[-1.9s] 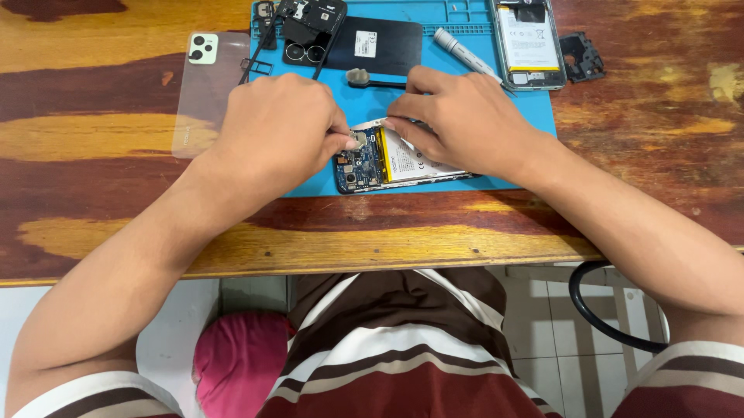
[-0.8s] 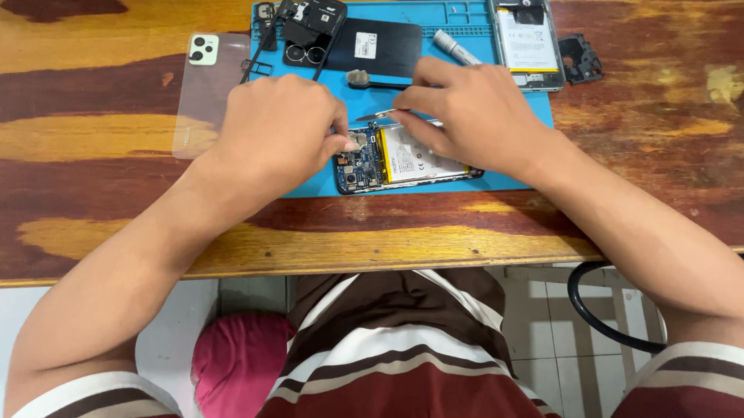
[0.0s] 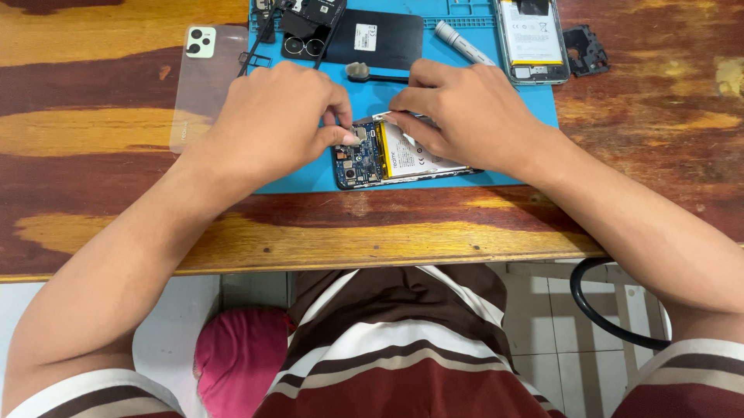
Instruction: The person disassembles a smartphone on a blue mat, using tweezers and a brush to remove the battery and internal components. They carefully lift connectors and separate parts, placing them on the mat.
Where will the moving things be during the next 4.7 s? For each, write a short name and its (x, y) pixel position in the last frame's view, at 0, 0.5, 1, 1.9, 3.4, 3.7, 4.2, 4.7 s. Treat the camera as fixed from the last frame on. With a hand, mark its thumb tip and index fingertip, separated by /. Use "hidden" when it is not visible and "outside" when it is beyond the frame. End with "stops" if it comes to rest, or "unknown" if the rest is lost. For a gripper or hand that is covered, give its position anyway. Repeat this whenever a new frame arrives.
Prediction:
opened smartphone with blue circuit board: (405, 151) (407, 152) (405, 152) (406, 151) (369, 133) (355, 132) stops
white battery with yellow edges: (417, 150) (417, 150) (417, 150) (417, 150) (358, 115) (344, 110) (352, 111) (353, 113)
flat metal pry tool: (398, 114) (397, 115) (386, 116) (400, 110) (425, 103) (418, 109) (413, 139) (405, 160)
black-handled brush: (400, 79) (400, 79) (400, 79) (400, 79) (399, 63) (393, 62) (408, 68) (408, 68)
black plastic phone midframe: (293, 34) (293, 34) (293, 34) (293, 34) (293, 34) (280, 43) stops
left hand: (350, 140)/(342, 123) (352, 138)/(345, 128) (351, 139)/(337, 125) (351, 139)/(345, 128) (343, 192)/(345, 183) (334, 189)/(344, 174) (323, 179)/(346, 174) (330, 186)/(354, 173)
right hand: (393, 123)/(398, 114) (391, 125)/(398, 115) (387, 127)/(395, 119) (397, 119)/(402, 109) (417, 142)/(420, 98) (413, 133)/(422, 108) (408, 158)/(418, 141) (401, 179)/(410, 160)

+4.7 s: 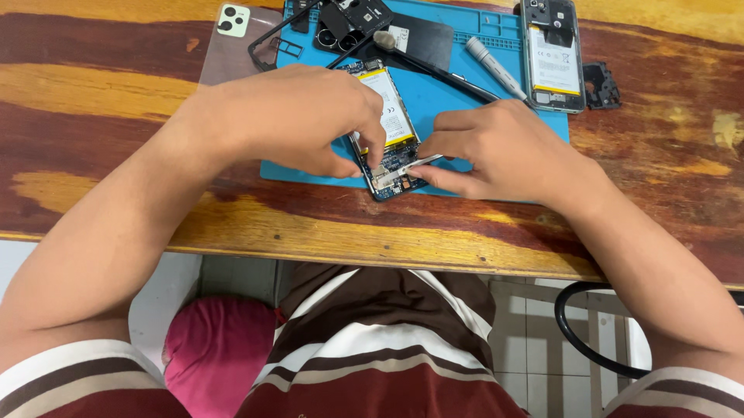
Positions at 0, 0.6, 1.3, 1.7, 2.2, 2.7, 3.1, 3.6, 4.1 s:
flat metal pry tool: (424, 161) (419, 171) (416, 171) (420, 162) (425, 158) (422, 157) (421, 164) (414, 174) (420, 159)
left hand: (348, 178)/(373, 168) (348, 185)/(371, 176) (360, 181)/(371, 175) (370, 171)/(379, 172) (372, 174)/(376, 176) (370, 161)/(378, 169) (373, 170)/(383, 168) (374, 179)/(383, 164) (387, 147)/(394, 141)
right hand: (420, 179)/(429, 162) (414, 186)/(429, 169) (413, 185)/(431, 168) (426, 174)/(439, 156) (426, 175)/(441, 152) (426, 173)/(440, 156) (419, 179)/(434, 162) (412, 170)/(443, 169) (423, 159)/(448, 152)

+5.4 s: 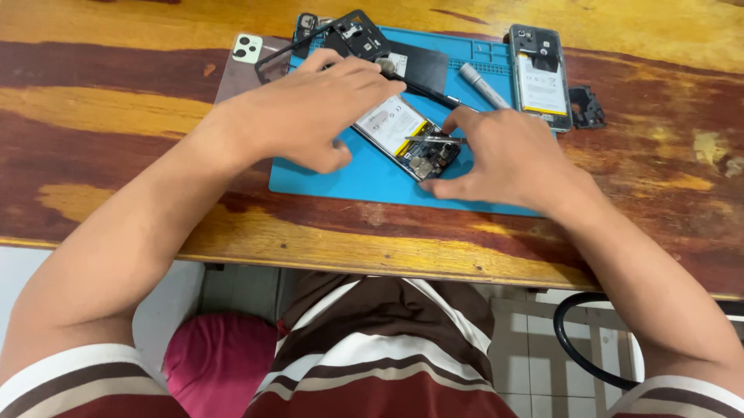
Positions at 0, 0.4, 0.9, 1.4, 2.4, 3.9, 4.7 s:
opened smartphone with blue circuit board: (398, 127) (396, 140) (385, 158) stops
white battery with yellow edges: (389, 123) (386, 137) (376, 156) stops
flat metal pry tool: (451, 140) (460, 130) (464, 132) (456, 122) (443, 126) (460, 138) (434, 163)
left hand: (338, 147)/(396, 83) (372, 188)/(380, 126) (372, 194)/(375, 121) (381, 168)/(373, 128) (391, 139)/(384, 131) (390, 139)/(389, 109) (346, 184)/(381, 135)
right hand: (434, 192)/(460, 134) (454, 190)/(451, 123) (448, 182)/(449, 130) (460, 132)/(454, 122) (451, 131)/(452, 127) (437, 149)/(451, 141) (427, 173)/(445, 169)

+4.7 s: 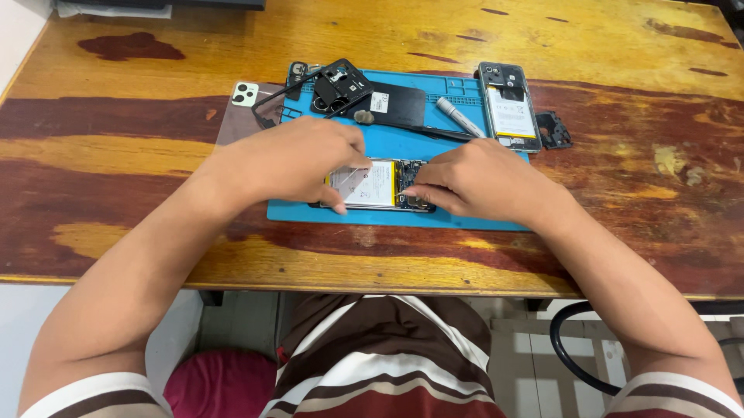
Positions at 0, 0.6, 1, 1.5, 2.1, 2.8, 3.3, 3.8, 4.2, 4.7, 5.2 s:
white battery with yellow edges: (363, 183) (362, 184) (363, 184) (371, 159) (358, 126) (356, 154) (360, 158) stops
flat metal pry tool: (418, 189) (416, 184) (418, 182) (445, 123) (440, 125) (454, 125) (425, 143) (424, 146) (425, 145) (434, 137) (446, 118)
left hand: (339, 212)/(369, 166) (333, 202)/(367, 166) (340, 206)/(378, 158) (362, 169)/(358, 162) (374, 95)/(385, 95) (346, 71)/(385, 112) (358, 78)/(396, 120) (362, 81)/(397, 122) stops
right hand: (412, 198)/(429, 194) (418, 192)/(428, 186) (418, 189)/(426, 181) (443, 127)/(446, 122) (441, 134)/(439, 119) (454, 127)/(462, 115) (427, 146)/(426, 136) (424, 152)/(420, 153) (426, 149)/(423, 153) (431, 146)/(423, 144) (443, 119)/(441, 112)

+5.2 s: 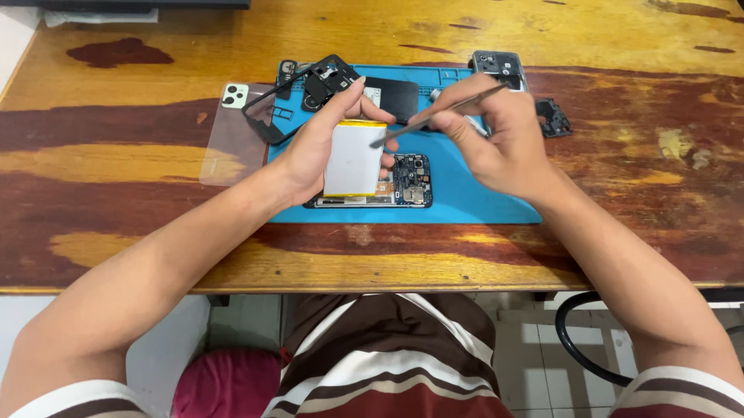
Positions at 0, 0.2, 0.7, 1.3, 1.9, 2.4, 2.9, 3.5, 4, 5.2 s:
flat metal pry tool: (437, 115) (416, 144) (424, 133) (416, 151) (410, 146) (410, 144) (414, 142) (418, 141) (402, 170) (409, 161)
left hand: (354, 83)/(389, 122) (354, 82)/(393, 125) (352, 84)/(389, 123) (354, 84)/(393, 127) (354, 83)/(391, 124) (352, 82)/(392, 126) (352, 83)/(393, 127) (351, 80)/(396, 127) (357, 83)/(401, 133) (357, 85)/(390, 138)
right hand: (435, 116)/(433, 109) (423, 148)/(419, 144) (425, 132)/(420, 129) (412, 161)/(402, 160) (411, 148)/(410, 144) (408, 148)/(408, 150) (411, 145)/(405, 140) (414, 147)/(405, 145) (401, 176)/(392, 171) (407, 165)/(409, 165)

